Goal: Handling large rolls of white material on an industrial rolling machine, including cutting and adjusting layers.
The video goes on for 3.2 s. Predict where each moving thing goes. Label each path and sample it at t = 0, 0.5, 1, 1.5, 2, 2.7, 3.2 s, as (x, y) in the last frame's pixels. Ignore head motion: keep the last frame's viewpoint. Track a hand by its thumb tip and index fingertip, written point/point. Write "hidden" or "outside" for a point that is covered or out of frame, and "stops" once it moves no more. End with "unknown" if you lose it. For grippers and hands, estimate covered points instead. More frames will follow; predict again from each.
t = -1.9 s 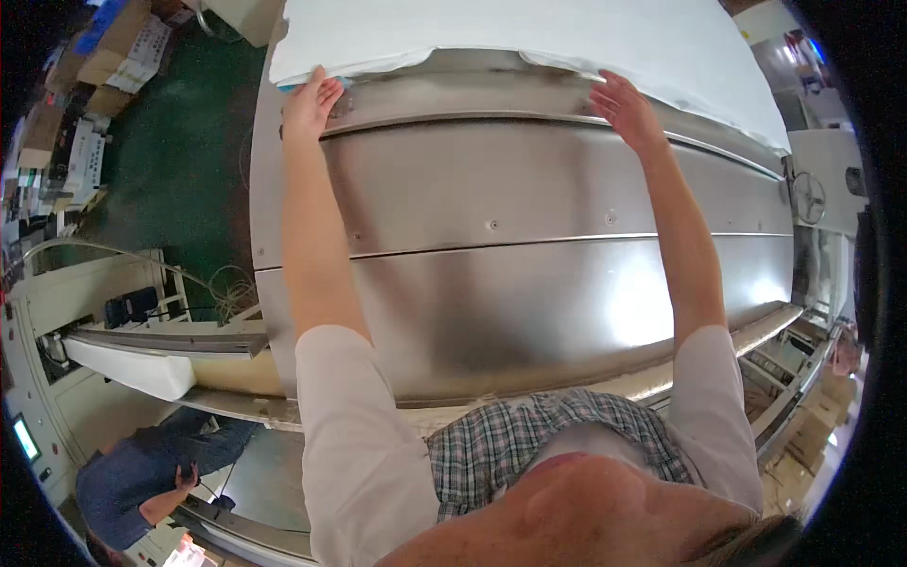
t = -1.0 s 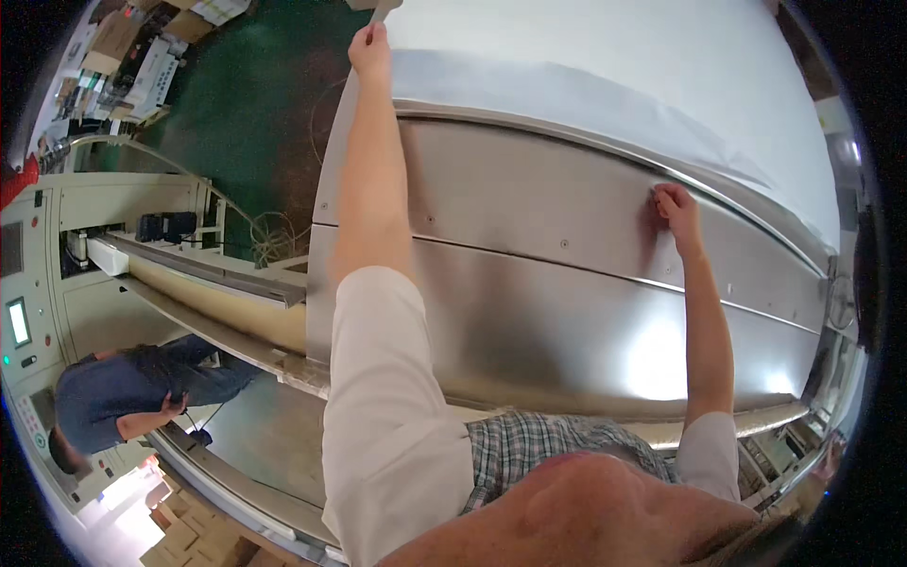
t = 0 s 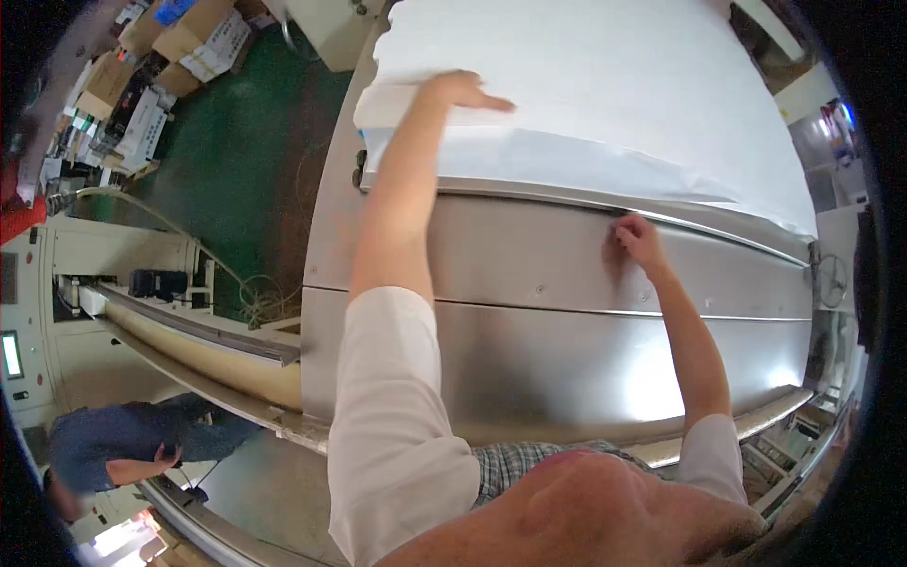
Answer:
long folded bundle of white sheets: (588, 130) (614, 149) (660, 148) (675, 163) (694, 166) (624, 367) (612, 374)
left hand: (506, 111)/(473, 86) (509, 155)/(509, 100) (443, 149)/(442, 95) (383, 164)/(378, 124) (363, 137)/(356, 103) (330, 377)/(325, 340) (328, 351)/(334, 320)
right hand: (619, 229)/(617, 228) (543, 111)/(542, 102) (708, 177)/(707, 146) (789, 221)/(783, 192) (797, 217)/(806, 202) (807, 350)/(808, 335) (809, 348)/(803, 328)

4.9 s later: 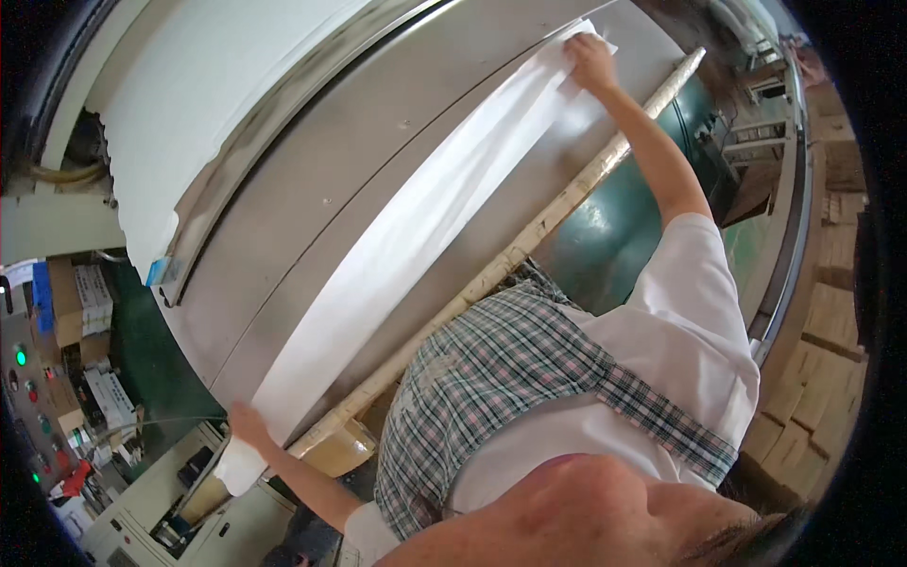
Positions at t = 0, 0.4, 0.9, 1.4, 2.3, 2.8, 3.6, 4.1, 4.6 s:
long folded bundle of white sheets: (404, 234) (412, 227) (343, 324) (236, 439) (120, 417) (120, 417) (120, 417) hidden hidden
long folded bundle of white sheets: hidden hidden hidden hidden (231, 122) (233, 130) (269, 98) (300, 65) (336, 48)
left hand: (239, 405)/(233, 405) (362, 268)/(351, 253) (458, 241)/(445, 202) (364, 333)/(361, 321) (144, 250)/(148, 245) (152, 239)/(157, 242) (215, 206)/(191, 182) (200, 238)/(176, 210) (183, 265)/(171, 246)
right hand: (578, 57)/(569, 49) (601, 61)/(597, 50) (531, 176)/(527, 179) (476, 181)/(471, 177) (496, 192)/(502, 174) (483, 187)/(499, 177) (214, 140)/(222, 130) (353, 26)/(345, 5) outside

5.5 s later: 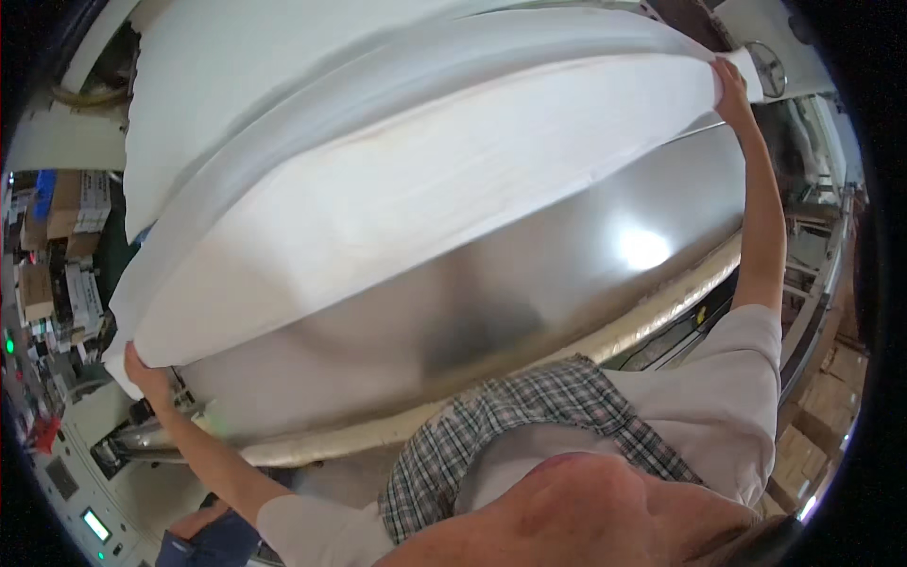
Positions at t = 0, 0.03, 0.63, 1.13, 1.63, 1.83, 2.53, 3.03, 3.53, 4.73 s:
long folded bundle of white sheets: (439, 177) (442, 192) (474, 345) (457, 295) (364, 332) (359, 334) (330, 341) (374, 314) (373, 339) (395, 321)
left hand: (153, 342)/(131, 331) (160, 352)/(139, 341) (249, 438)/(231, 422) (219, 386)/(224, 369) (278, 399)/(271, 389) (346, 394)/(330, 375) (211, 394)/(199, 388) (239, 341)/(238, 343) (224, 389)/(222, 389) (230, 390)/(222, 385)
right hand: (719, 84)/(714, 55) (720, 103)/(716, 74) (724, 225)/(718, 204) (698, 166)/(688, 156) (610, 141)/(597, 126) (396, 268)/(383, 244) (322, 381)/(304, 381) (313, 379)/(302, 373) (462, 318)/(429, 305) (679, 168)/(678, 161)

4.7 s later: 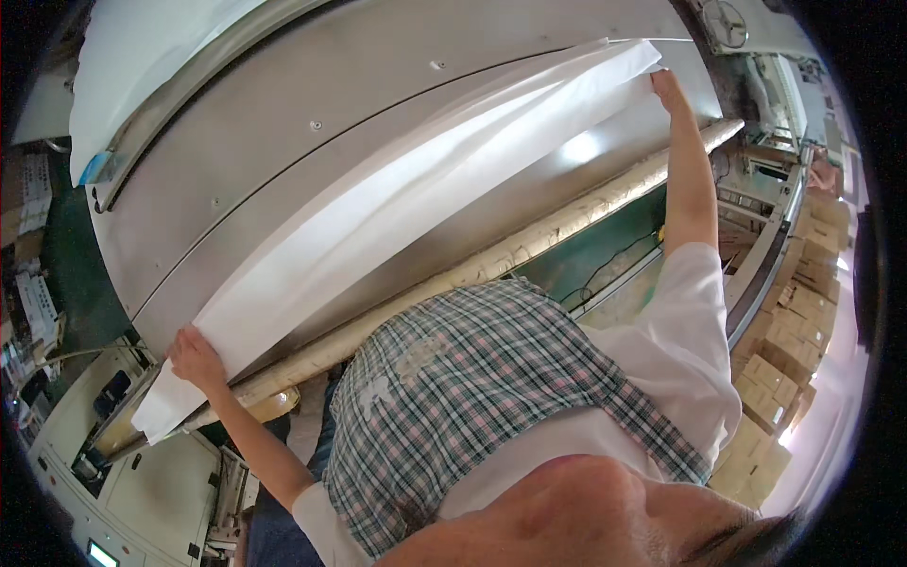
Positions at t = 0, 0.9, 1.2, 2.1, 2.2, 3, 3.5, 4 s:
long folded bundle of white sheets: (390, 201) (336, 305) (332, 311) (331, 287) (329, 292) (254, 335) (202, 383) (81, 439)
left hand: (193, 329)/(182, 327) (397, 265)/(375, 220) (389, 276)/(374, 227) (395, 240)/(387, 209) (401, 246)/(390, 205) (409, 226)/(387, 211) (393, 252)/(383, 227) (142, 184)/(150, 183)
right hand: (649, 72)/(648, 67) (451, 167)/(446, 167) (421, 200)/(423, 192) (541, 159)/(524, 142) (577, 142)/(571, 129) (489, 162)/(479, 156) (414, 197)/(393, 186) (500, 174)/(487, 132)

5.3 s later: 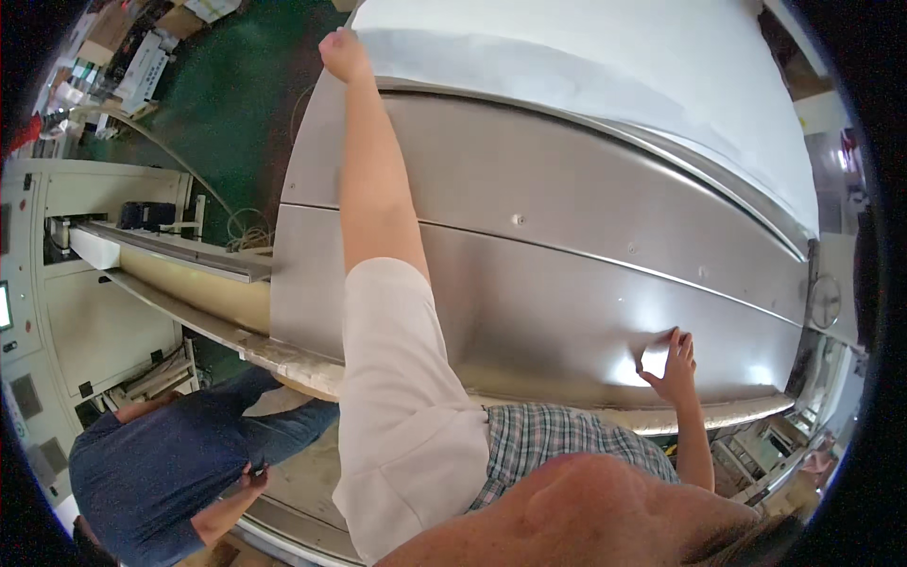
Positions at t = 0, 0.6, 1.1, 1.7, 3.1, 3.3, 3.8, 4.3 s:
long folded bundle of white sheets: (602, 54) (602, 54) (599, 61) (621, 78) (679, 133) (675, 129) (705, 137) (610, 226)
left hand: (352, 30)/(345, 34) outside (373, 9)/(380, 16) (524, 65)/(515, 22) (412, 78)/(420, 35) (406, 73)/(418, 38) (381, 23)/outside (343, 149)/(344, 99)
right hand: (643, 378)/(683, 332) (649, 387)/(685, 340) (648, 385)/(686, 339) (679, 210)/(685, 190) (797, 220)/(790, 187) (800, 217)/(802, 195) (827, 237)/(839, 222) (815, 303)/(822, 287)

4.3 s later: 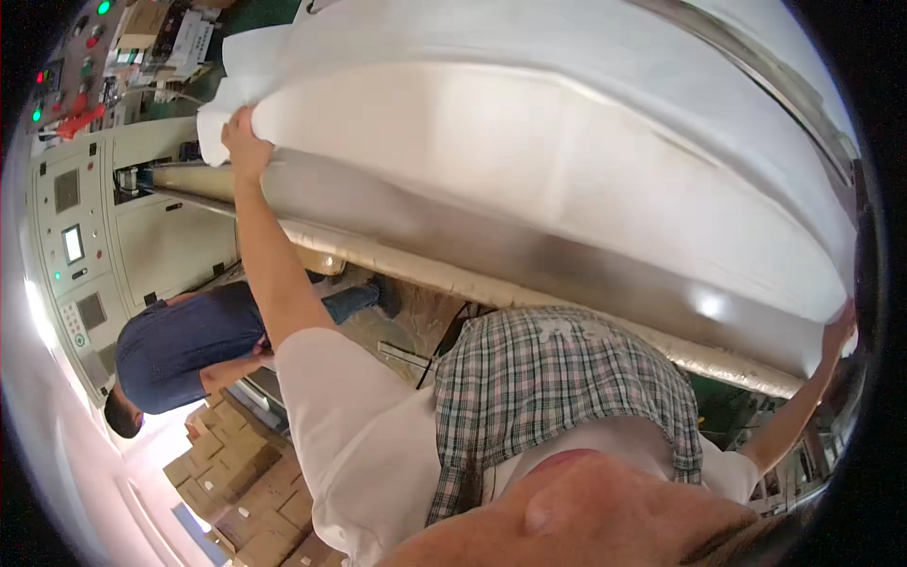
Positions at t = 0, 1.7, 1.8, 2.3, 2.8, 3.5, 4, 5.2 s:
long folded bundle of white sheets: (560, 149) (519, 152) (518, 149) (464, 136) (439, 127) (524, 151) (525, 144) (434, 167)
left hand: (263, 131)/(253, 102) (309, 123)/(321, 113) (315, 121)/(327, 112) (302, 111)/(316, 104) (268, 162)/(267, 151) (294, 161)/(323, 129) (284, 139)/(277, 122) (392, 161)/(359, 127)

